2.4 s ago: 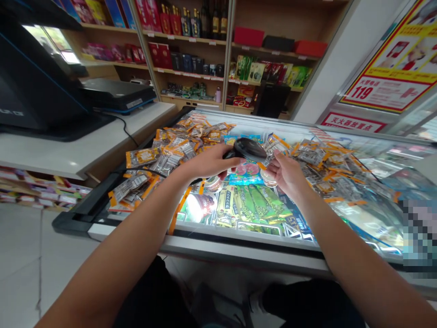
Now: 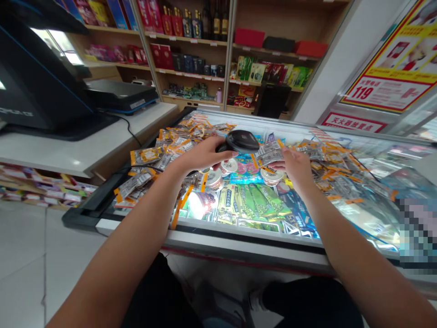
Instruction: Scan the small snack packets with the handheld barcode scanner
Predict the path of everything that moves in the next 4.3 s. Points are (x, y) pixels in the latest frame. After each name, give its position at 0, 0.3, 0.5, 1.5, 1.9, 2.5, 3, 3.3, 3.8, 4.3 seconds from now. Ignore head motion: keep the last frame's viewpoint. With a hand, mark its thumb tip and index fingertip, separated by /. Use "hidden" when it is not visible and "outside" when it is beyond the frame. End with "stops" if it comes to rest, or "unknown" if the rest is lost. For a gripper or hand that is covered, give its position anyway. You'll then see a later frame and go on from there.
black handheld barcode scanner: (239, 142) (244, 146) (245, 146) (198, 112) (194, 111) (200, 113) (213, 119) (233, 131) (241, 141) (222, 124)
orange-edged snack packet: (269, 154) (269, 158) (264, 162) (288, 167) (288, 167) hidden hidden hidden hidden hidden
orange-edged snack packet: hidden hidden hidden hidden hidden (228, 149) (246, 145) (276, 146) (269, 152) (301, 152)
left hand: (238, 156)/(231, 157) (240, 158)/(231, 163) (241, 157)/(231, 165) (206, 118)/(204, 126) (203, 115)/(203, 125) (208, 120)/(207, 127) (220, 128)/(216, 133) (236, 139)/(231, 146) (241, 153)/(233, 159) (227, 130)/(224, 138)
right hand: (279, 147)/(276, 153) (279, 150)/(273, 160) (276, 152)/(271, 165) (235, 152)/(232, 145) (218, 135)/(218, 125) (231, 151)/(234, 156) (248, 153)/(251, 154) (263, 153)/(264, 162) (258, 160)/(263, 174) (305, 150)/(313, 146)

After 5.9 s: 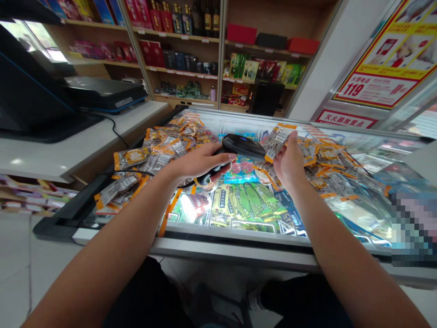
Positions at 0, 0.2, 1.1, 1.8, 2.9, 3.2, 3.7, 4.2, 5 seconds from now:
black handheld barcode scanner: (238, 148) (233, 141) (186, 106) (219, 124) (238, 147) (216, 122) (183, 101) (186, 102) (205, 113)
orange-edged snack packet: (188, 188) (188, 188) (188, 180) (265, 142) (276, 138) (271, 144) hidden hidden hidden
orange-edged snack packet: hidden hidden (173, 199) (173, 199) (173, 199) (173, 199) (173, 199) (195, 185) (271, 149)
left hand: (237, 158)/(225, 171) (232, 151)/(224, 162) (191, 108)/(194, 121) (225, 131)/(221, 146) (238, 156)/(228, 168) (220, 130)/(216, 140) (190, 106)/(193, 119) (192, 109)/(195, 121) (210, 122)/(207, 132)
right hand: (295, 132)/(274, 131) (294, 131)/(276, 131) (183, 191)/(186, 175) (255, 154)/(261, 147) (282, 137)/(270, 135) (269, 150)/(273, 141) (181, 191)/(178, 180) (199, 188)/(203, 183) (267, 153)/(270, 146)

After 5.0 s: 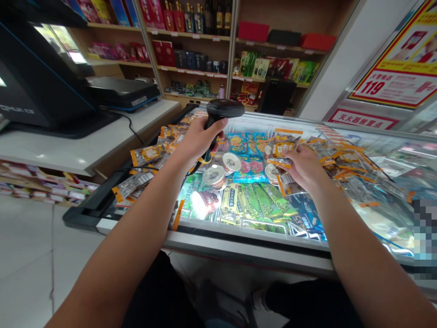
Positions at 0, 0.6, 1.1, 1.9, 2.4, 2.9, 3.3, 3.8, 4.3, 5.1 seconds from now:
black handheld barcode scanner: (221, 112) (253, 143) (255, 148) (198, 92) (206, 93) (219, 130) (220, 143) (221, 156) (219, 148) (40, 68)
orange-edged snack packet: (285, 149) (303, 153) (302, 153) hidden hidden hidden hidden hidden hidden hidden
orange-edged snack packet: (175, 214) (175, 214) (175, 214) (175, 214) (192, 203) (255, 169) (260, 159) (271, 151) (273, 151) hidden
orange-edged snack packet: (132, 185) (132, 185) (132, 185) (132, 185) (132, 185) (132, 185) (132, 185) (132, 185) (132, 185) (106, 194)
left hand: (226, 121)/(222, 130) (252, 151)/(244, 164) (253, 153)/(244, 171) (209, 103)/(206, 116) (215, 106)/(213, 118) (218, 145)/(212, 147) (214, 162)/(211, 159) (215, 163)/(216, 172) (213, 160)/(209, 170) (66, 101)/(81, 101)
right hand: (280, 152)/(284, 146) (313, 135)/(287, 134) (314, 136)/(289, 134) (178, 213)/(176, 195) (195, 215)/(195, 198) (249, 179)/(260, 178) (249, 160)/(253, 161) (274, 148)/(277, 138) (272, 149)/(268, 138) (134, 213)/(122, 199)

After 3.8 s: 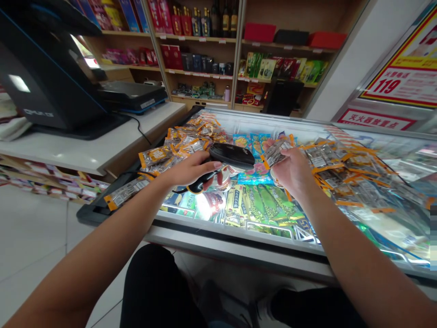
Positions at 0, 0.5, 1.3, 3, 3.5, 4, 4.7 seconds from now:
black handheld barcode scanner: (227, 158) (224, 150) (61, 76) (111, 140) (121, 141) stops
orange-edged snack packet: (127, 191) (127, 191) (113, 193) hidden hidden hidden hidden
pile of orange-edged snack packets: (183, 144) (183, 144) (183, 144) (177, 157) (205, 158) (200, 162) (191, 171)
left hand: (221, 165)/(221, 174) (219, 161)/(215, 171) (83, 106)/(96, 105) (121, 158)/(112, 159) (125, 161)/(117, 158) stops
right hand: (280, 151)/(283, 140) (278, 151)/(275, 140) (142, 213)/(131, 198) (161, 154)/(158, 143) (182, 127)/(189, 127) unknown

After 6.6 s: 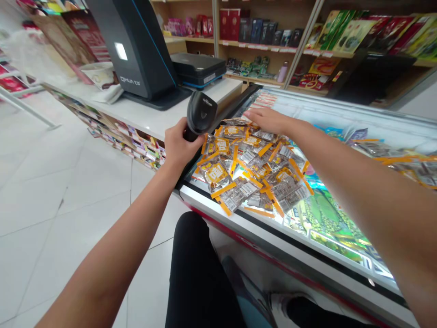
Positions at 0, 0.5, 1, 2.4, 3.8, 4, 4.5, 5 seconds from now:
black handheld barcode scanner: (200, 115) (226, 118) (308, 121) (309, 129) (330, 158) (328, 155) (319, 118) (315, 109)
pile of orange-edged snack packets: (251, 164) (250, 175) stops
orange-edged snack packet: (288, 189) (288, 190) (317, 186) hidden hidden hidden hidden hidden
orange-edged snack packet: hidden hidden (291, 183) (291, 183) (388, 154) (389, 154) (416, 159) outside
left hand: (203, 136)/(197, 132) (217, 145)/(213, 135) (291, 138)/(287, 135) (290, 149)/(285, 144) (318, 171)/(300, 178) (316, 169)/(300, 175) (317, 134)/(302, 142) (310, 127)/(299, 135)

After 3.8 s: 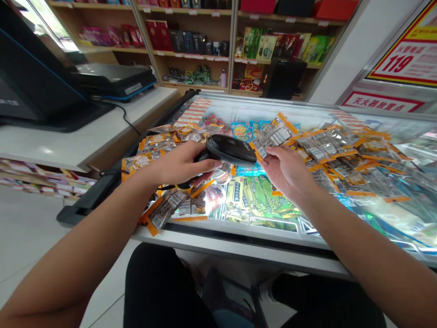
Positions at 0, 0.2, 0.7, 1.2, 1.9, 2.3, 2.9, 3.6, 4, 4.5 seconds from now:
black handheld barcode scanner: (226, 151) (224, 148) (199, 117) (194, 109) (205, 122) (222, 146) (209, 125) (192, 106) (198, 112) (219, 133)
orange-edged snack packet: (274, 137) (274, 137) (300, 136) (308, 143) (308, 143) hidden hidden hidden hidden hidden
orange-edged snack packet: (223, 169) (223, 169) (223, 169) (223, 169) (242, 160) (254, 156) (296, 142) (313, 147) (313, 147) hidden
orange-edged snack packet: hidden hidden hidden hidden (211, 158) (211, 158) (211, 158) (213, 157) (243, 167) (266, 144)
left hand: (219, 165)/(208, 176) (218, 164)/(207, 173) (203, 132)/(197, 142) (198, 126)/(193, 136) (204, 147)/(197, 151) (212, 163)/(199, 166) (206, 147)/(197, 155) (198, 124)/(190, 136) (201, 131)/(194, 138) (216, 152)/(205, 159)
right hand: (264, 148)/(256, 141) (266, 148)/(260, 135) (309, 137)/(306, 128) (235, 163)/(231, 141) (244, 166)/(247, 149) (258, 157)/(262, 134) (299, 138)/(308, 115) (216, 187)/(211, 159) (238, 177)/(236, 167) (281, 131)/(272, 130)

